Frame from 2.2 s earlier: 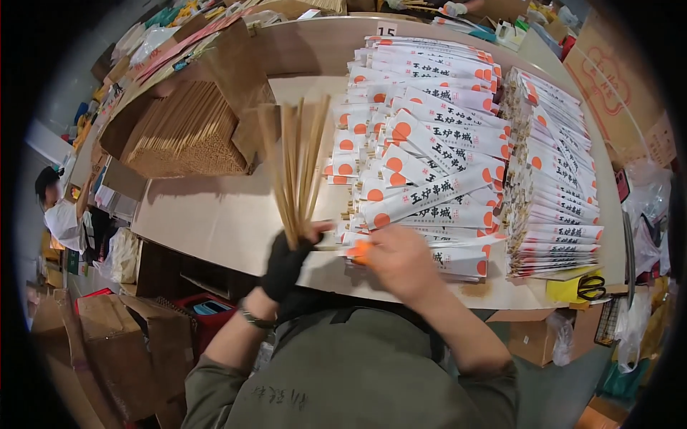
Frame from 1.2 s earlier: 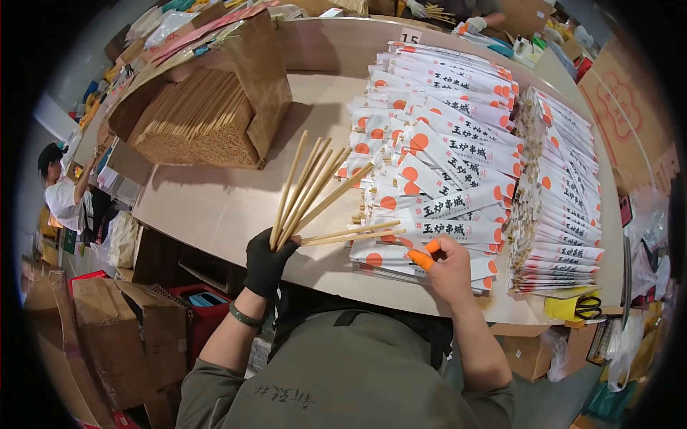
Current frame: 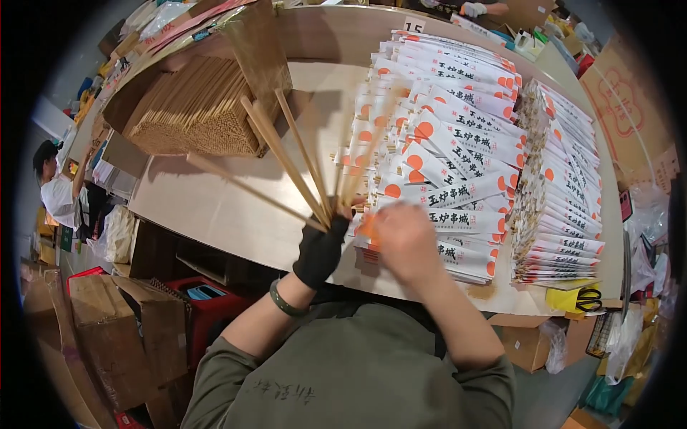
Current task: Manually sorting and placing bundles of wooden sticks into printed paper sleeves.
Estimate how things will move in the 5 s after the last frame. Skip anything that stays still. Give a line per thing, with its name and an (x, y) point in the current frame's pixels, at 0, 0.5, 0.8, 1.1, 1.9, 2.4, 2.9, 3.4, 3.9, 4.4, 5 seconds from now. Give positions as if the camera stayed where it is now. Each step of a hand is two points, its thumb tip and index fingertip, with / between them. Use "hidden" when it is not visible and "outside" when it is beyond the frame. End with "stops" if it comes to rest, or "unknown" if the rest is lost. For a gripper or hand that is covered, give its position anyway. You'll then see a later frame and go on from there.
small bunch of wooden sticks: (303, 172) (315, 180) (314, 186) (313, 196) (353, 188) (322, 189) (312, 198) (308, 201) (312, 200) (320, 180) (313, 192)
printed paper sleeve: hidden (433, 258) (442, 253) (458, 246) (459, 187) stops
printed paper sleeve: hidden hidden hidden hidden hidden (435, 255) (444, 258) (461, 243) (453, 248) (458, 219) (458, 219)
left hand: (345, 210)/(354, 207) (315, 224)/(317, 226) (304, 238)/(303, 237) (291, 242)/(291, 238) (349, 236)/(354, 231) (317, 231)/(321, 233) (306, 248)/(311, 246) (297, 255)/(296, 250) (294, 244)/(295, 244) (300, 215)/(300, 202) (303, 233)/(303, 236)
right hand: (370, 247)/(372, 228) (394, 273)/(393, 262) (403, 254)/(409, 249) (411, 250)/(414, 240) (404, 248)/(407, 214) (395, 275)/(392, 267) (396, 258)/(406, 254) (413, 241)/(421, 241) (413, 256)/(414, 250) (394, 269)/(394, 255) (399, 253)/(408, 252)

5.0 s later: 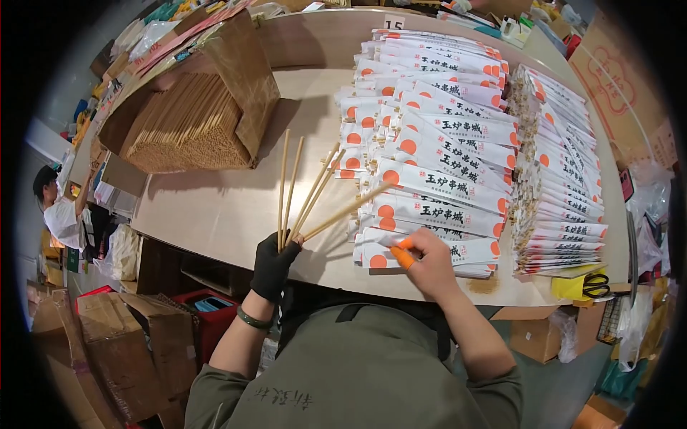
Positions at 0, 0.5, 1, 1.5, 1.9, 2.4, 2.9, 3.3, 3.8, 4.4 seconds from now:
small bunch of wooden sticks: (305, 198) (316, 216) (315, 171) (320, 190) (331, 215) (328, 222) (285, 155) (314, 183) (347, 235) hidden
printed paper sleeve: (435, 248) (454, 244) (426, 248) (431, 183) stops
printed paper sleeve: hidden hidden hidden (431, 255) (452, 242) (457, 240) (437, 206) (439, 200) stops
printed paper sleeve: hidden hidden hidden hidden hidden hidden hidden (433, 257) (449, 233) (440, 199)
left hand: (299, 240)/(299, 242) (289, 256)/(289, 257) (321, 231)/(334, 223) (310, 232)/(318, 230) (306, 254)/(307, 249) (287, 245)/(290, 232) (326, 200)/(345, 198) (299, 218)/(312, 220) (297, 254)/(298, 262) (375, 230)/(368, 188)
right hand: (395, 253)/(404, 251) (409, 250)/(413, 243) (375, 263)/(377, 253) (396, 273)/(397, 264) (410, 237)/(422, 237) (414, 244)/(419, 242) (371, 226)/(371, 213) (397, 272)/(399, 267) (411, 235)/(420, 232) (362, 230)/(361, 214)

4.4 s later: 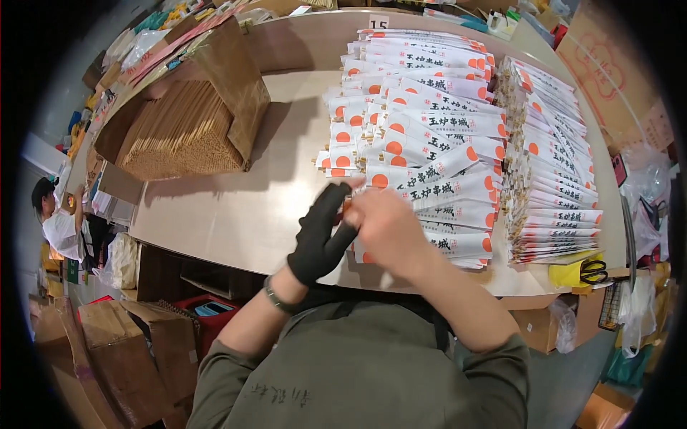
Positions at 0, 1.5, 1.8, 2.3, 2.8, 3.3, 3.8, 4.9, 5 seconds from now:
large bunch of wooden sticks: hidden hidden hidden hidden hidden (182, 117) (240, 183) (273, 194) (272, 195)
left hand: (365, 226)/(356, 186) (194, 115)/(189, 119) (210, 123)/(196, 123) (297, 172)/(269, 155) (418, 192)/(399, 166) (417, 190)/(408, 171) (383, 185)/(376, 167) (307, 243)/(309, 235) (306, 242)/(308, 237)

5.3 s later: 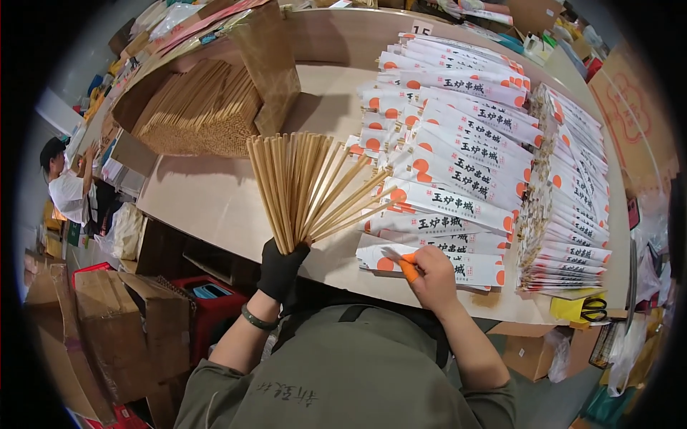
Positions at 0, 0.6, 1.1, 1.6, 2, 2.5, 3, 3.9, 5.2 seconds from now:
large bunch of wooden sticks: (301, 191) (321, 212) (318, 167) (300, 185) (320, 194) (314, 174) (301, 182) (316, 171) (327, 178)
printed paper sleeve: (442, 265) (443, 259) (437, 232) (437, 232) (437, 232) (437, 232) hidden hidden hidden
printed paper sleeve: hidden hidden (436, 262) (452, 253) (436, 254) (442, 199) (442, 199) hidden hidden
printed paper sleeve: hidden hidden hidden hidden hidden (437, 265) (458, 249) (434, 204) hidden
printed paper sleeve: hidden hidden hidden hidden hidden hidden hidden (437, 265) (439, 206)
left hand: (307, 243)/(304, 239) (298, 250)/(292, 238) (331, 220)/(327, 219) (305, 235)/(299, 230) (312, 237)/(309, 225) (323, 224)/(315, 224) (304, 240)/(300, 235) (322, 226)/(316, 224) (325, 231)/(319, 230)
right hand: (404, 266)/(409, 261) (411, 263)/(417, 258) (399, 277)/(399, 263) (410, 252)/(419, 250) (400, 255)/(407, 242) (396, 277)/(398, 271) (416, 242)/(428, 246) (397, 276)/(397, 266) (396, 277)/(398, 271)

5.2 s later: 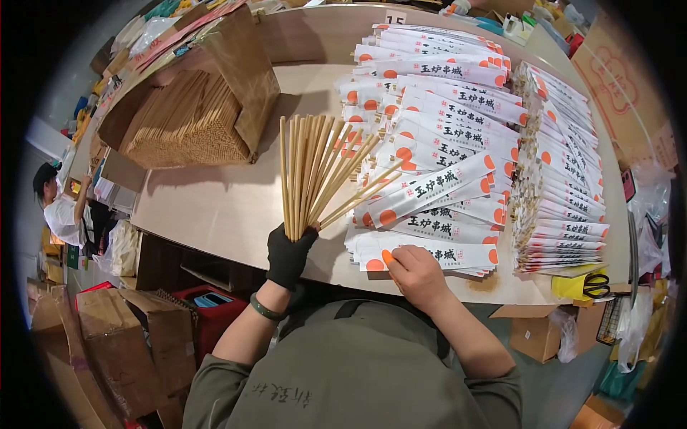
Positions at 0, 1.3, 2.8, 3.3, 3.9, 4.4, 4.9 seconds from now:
large bunch of wooden sticks: (313, 175) (310, 167) (313, 186) (265, 139) (272, 174) (265, 188) (293, 141)
printed paper sleeve: (429, 256) (463, 172) stops
printed paper sleeve: hidden (430, 255) (455, 243) (440, 164) stops
printed paper sleeve: hidden hidden hidden hidden (449, 239) (455, 240) (443, 193)
left hand: (316, 228)/(310, 228) (317, 213)/(310, 216) (296, 243)/(288, 238) (314, 198)/(315, 199) (295, 226)/(294, 229) (281, 233)/(273, 225) (327, 204)/(332, 206)
right hand: (390, 268)/(392, 262) (392, 268)/(390, 259) (421, 246)/(423, 240) (387, 243)/(392, 219) (409, 236)/(417, 237) (417, 241)/(424, 233) (404, 221)/(403, 206)

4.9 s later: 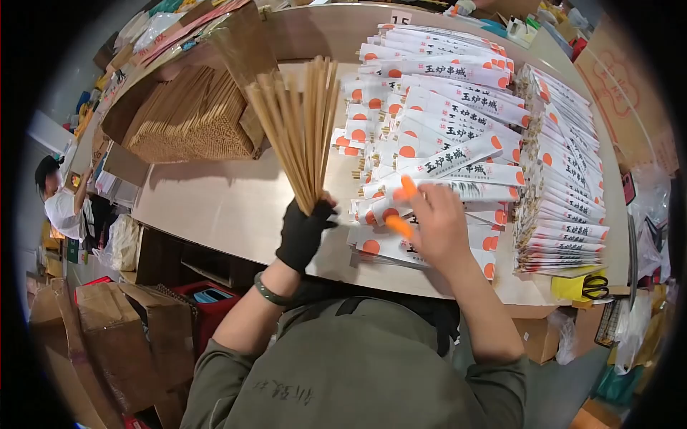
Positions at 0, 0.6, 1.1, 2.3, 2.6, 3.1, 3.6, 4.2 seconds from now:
large bunch of wooden sticks: (298, 137) (303, 180) (311, 193) (294, 131) (295, 150) (330, 168) (365, 189) (306, 202)
printed paper sleeve: hidden (442, 254) (455, 225) (438, 209) (449, 203) hidden hidden hidden
printed paper sleeve: hidden hidden hidden hidden (429, 256) (423, 262) (432, 255) (447, 247)
left hand: (331, 201)/(335, 203) (302, 226)/(303, 219) (300, 239)/(299, 236) (340, 194)/(354, 192) (313, 201)/(311, 208) (328, 225)/(324, 225) (353, 239)/(350, 233) (293, 252)/(290, 247)
right hand: (407, 220)/(407, 205) (401, 255)/(406, 248) (421, 226)/(429, 227) (380, 226)/(378, 218) (406, 266)/(403, 226) (402, 280)/(387, 256) (413, 266)/(404, 252) (409, 244)/(417, 243)

